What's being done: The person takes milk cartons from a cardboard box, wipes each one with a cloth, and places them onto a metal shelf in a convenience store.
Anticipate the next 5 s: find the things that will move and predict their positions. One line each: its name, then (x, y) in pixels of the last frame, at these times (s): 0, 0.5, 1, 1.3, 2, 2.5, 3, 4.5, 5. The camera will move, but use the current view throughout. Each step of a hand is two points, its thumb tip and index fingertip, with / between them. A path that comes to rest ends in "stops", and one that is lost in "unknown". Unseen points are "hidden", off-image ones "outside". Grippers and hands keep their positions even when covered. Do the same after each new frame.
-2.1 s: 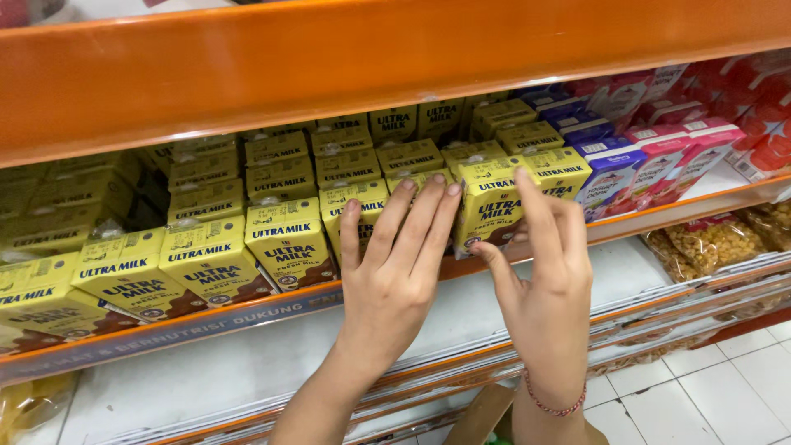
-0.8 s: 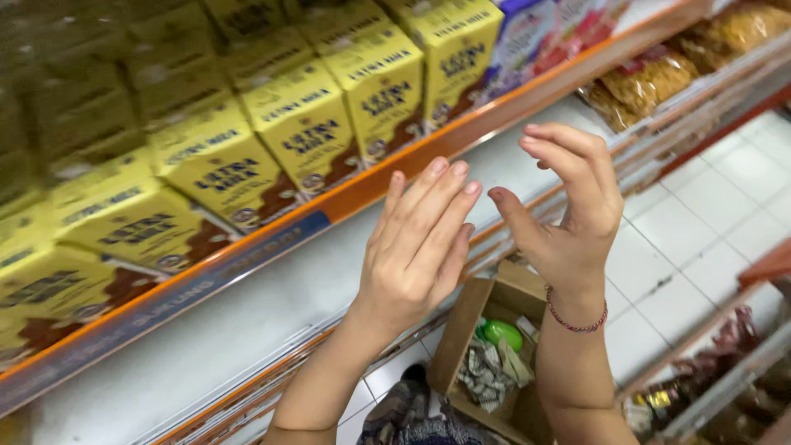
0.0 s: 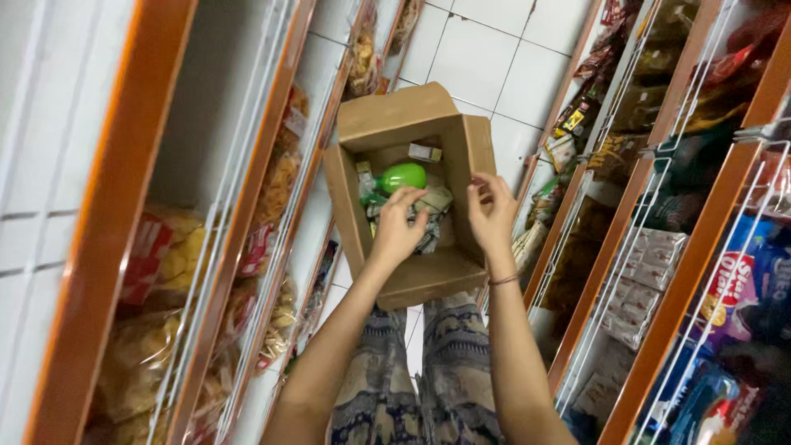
yellow Ultra Milk carton: (424, 152) (424, 152) (430, 163) (455, 170) (524, 206) (501, 194) (509, 142) (550, 158) (470, 194)
pale green cloth: (436, 200) (436, 200) (436, 200) (436, 200) (436, 200) (411, 148) (513, 193) (451, 242) (418, 182)
left hand: (425, 210)/(424, 191) (441, 142)/(438, 129) (435, 143)/(434, 136) (472, 146)/(456, 138) (441, 179)/(440, 169) (444, 157)/(434, 141) (506, 255)/(516, 223) (450, 312)/(449, 284) (463, 286)/(452, 246)
right hand: (473, 186)/(474, 178) (468, 163)/(469, 154) (468, 166)/(467, 154) (469, 165)/(490, 135) (547, 174)/(520, 170) (538, 169)/(498, 165) (513, 232)/(492, 165) (581, 239)/(553, 205) (481, 238)/(470, 214)

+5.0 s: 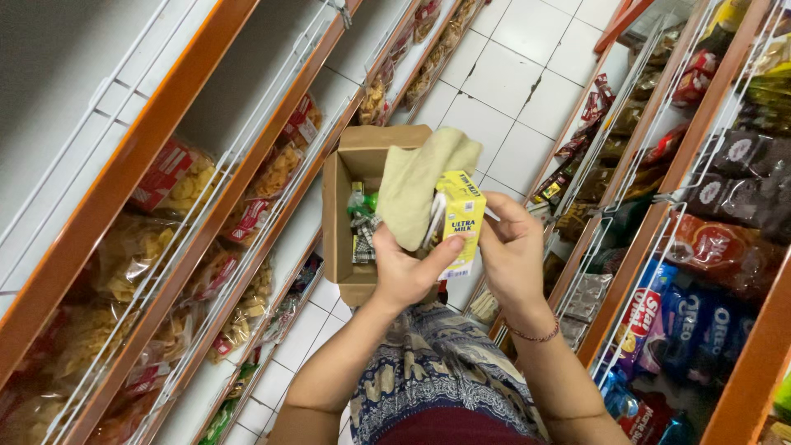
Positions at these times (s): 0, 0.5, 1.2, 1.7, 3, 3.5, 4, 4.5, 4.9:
yellow Ultra Milk carton: (457, 222) (505, 210) (503, 205) (499, 219) (501, 241) (523, 257) (514, 255) (503, 253) (491, 251)
pale green cloth: (420, 185) (441, 250) (478, 224) (436, 234) (392, 199) stops
black and white checkered cloth: (365, 241) (365, 241) (365, 241) (365, 241) (411, 253) (427, 229) (460, 252) (478, 246) (455, 244)
left hand: (457, 240)/(451, 208) (457, 283)/(448, 265) (473, 279)/(471, 243) (412, 249)/(435, 233) (413, 250)/(419, 241) (429, 243)/(422, 231) (436, 256)/(450, 223) (458, 263)/(451, 220) (462, 270)/(447, 244)
right hand: (473, 215)/(465, 199) (514, 216)/(485, 182) (508, 207)/(470, 183) (455, 236)/(530, 195) (516, 242)/(501, 227) (524, 256)/(516, 241) (474, 239)/(467, 229) (491, 246)/(476, 227) (508, 230)/(473, 214)

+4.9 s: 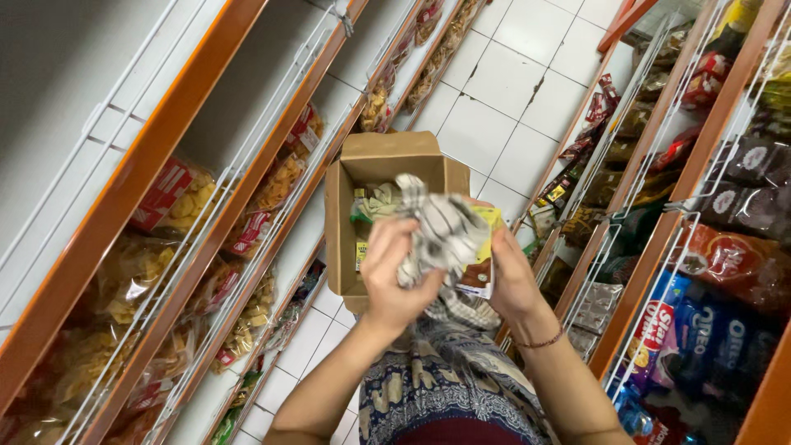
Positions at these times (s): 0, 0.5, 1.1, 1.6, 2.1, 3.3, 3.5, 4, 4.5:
yellow Ultra Milk carton: (480, 250) (465, 258) (486, 224) (469, 206) (486, 213) (460, 229) (449, 233) (361, 256) (75, 301)
black and white checkered cloth: (442, 241) (462, 211) (422, 247) (462, 254) (438, 252) (388, 222) (381, 232) (391, 302) (391, 302)
left hand: (450, 268)/(435, 241) (447, 230)/(450, 200) (449, 275)/(427, 237) (460, 289)/(459, 234) (453, 272)/(448, 253) (395, 220)/(363, 215) (394, 219)/(377, 206) (353, 313)/(327, 263) outside
right hand: (496, 229)/(463, 213) (473, 246)/(471, 208) (502, 214)/(494, 184) (492, 222)/(464, 208) (519, 203)/(476, 185) (450, 232)/(483, 208) (438, 234)/(470, 211) (372, 281)/(377, 221) (116, 347)/(69, 240)

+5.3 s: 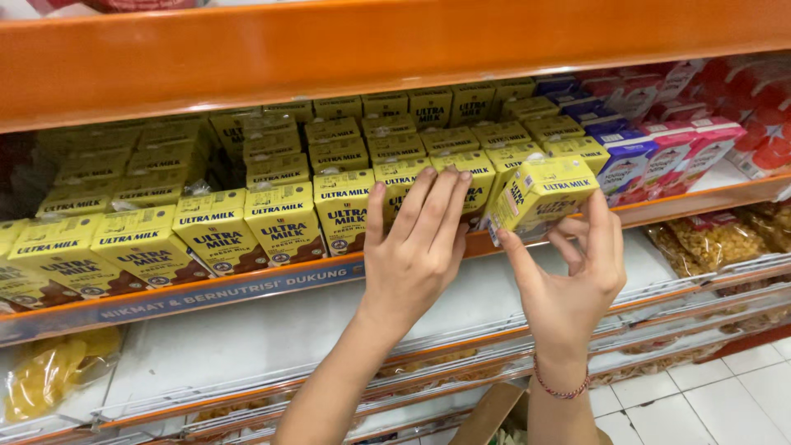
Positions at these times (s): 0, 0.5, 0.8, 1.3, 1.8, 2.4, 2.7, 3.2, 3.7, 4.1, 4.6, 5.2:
yellow Ultra Milk carton: (539, 198) (522, 185) (518, 182) (511, 184) (510, 184) (510, 184) (510, 184) (510, 184) (510, 184) hidden hidden hidden
left hand: (454, 221)/(459, 175) (457, 216)/(460, 176) (456, 216)/(461, 176) (457, 220)/(464, 179) (433, 224)/(447, 183) (334, 238)/(346, 189) (294, 246)/(267, 202) (237, 252)/(205, 216) (162, 257)/(130, 217) (147, 259)/(120, 220) (90, 272)/(33, 232) (104, 271)/(55, 231)
right hand: (503, 231)/(588, 177) (490, 214)/(564, 166) (496, 207)/(556, 164) (518, 205)/(527, 160) (507, 209)/(520, 158) (428, 228)/(431, 183) (382, 230)/(384, 190) (300, 250)/(298, 198) (234, 248)/(221, 207) (232, 239)/(223, 206) (152, 251)/(139, 203) (146, 248)/(132, 217)

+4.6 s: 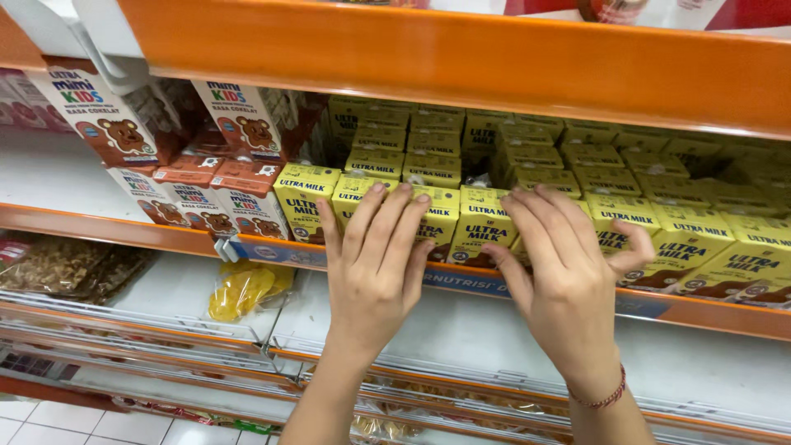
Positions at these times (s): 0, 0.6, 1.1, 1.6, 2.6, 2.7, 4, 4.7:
left hand: (423, 239)/(420, 199) (427, 241)/(428, 202) (466, 270)/(475, 239) outside outside outside outside outside
right hand: (488, 239)/(509, 198) (494, 236)/(500, 208) (518, 271)/(525, 239) outside outside outside outside outside

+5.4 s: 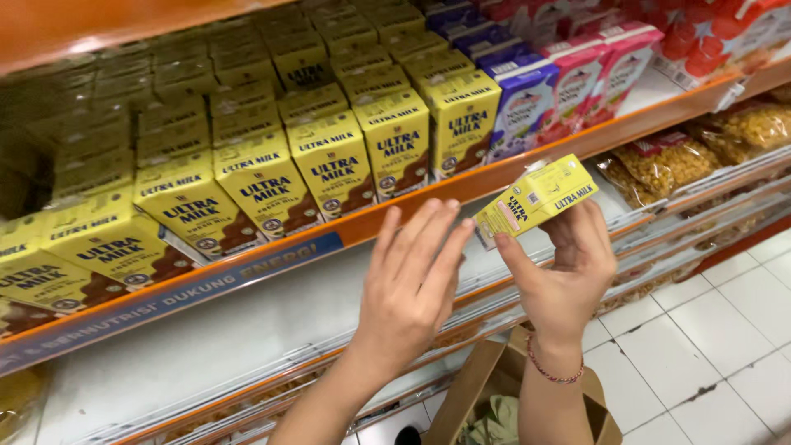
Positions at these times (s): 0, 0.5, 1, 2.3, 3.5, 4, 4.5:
yellow Ultra Milk carton: (536, 200) (465, 161) (427, 145) (408, 143) (416, 143) hidden hidden
left hand: (448, 258)/(463, 219) (365, 187)/(363, 139) (361, 188)/(364, 139) (401, 198)/(379, 142) (454, 237)/(462, 210) (512, 351)/(523, 328) (490, 383)/(491, 374)
right hand: (496, 226)/(539, 183) (428, 198)/(480, 141) (399, 188)/(446, 140) (444, 162)/(438, 98) (460, 188)/(482, 153) (568, 324)/(577, 310) (555, 378)/(558, 369)

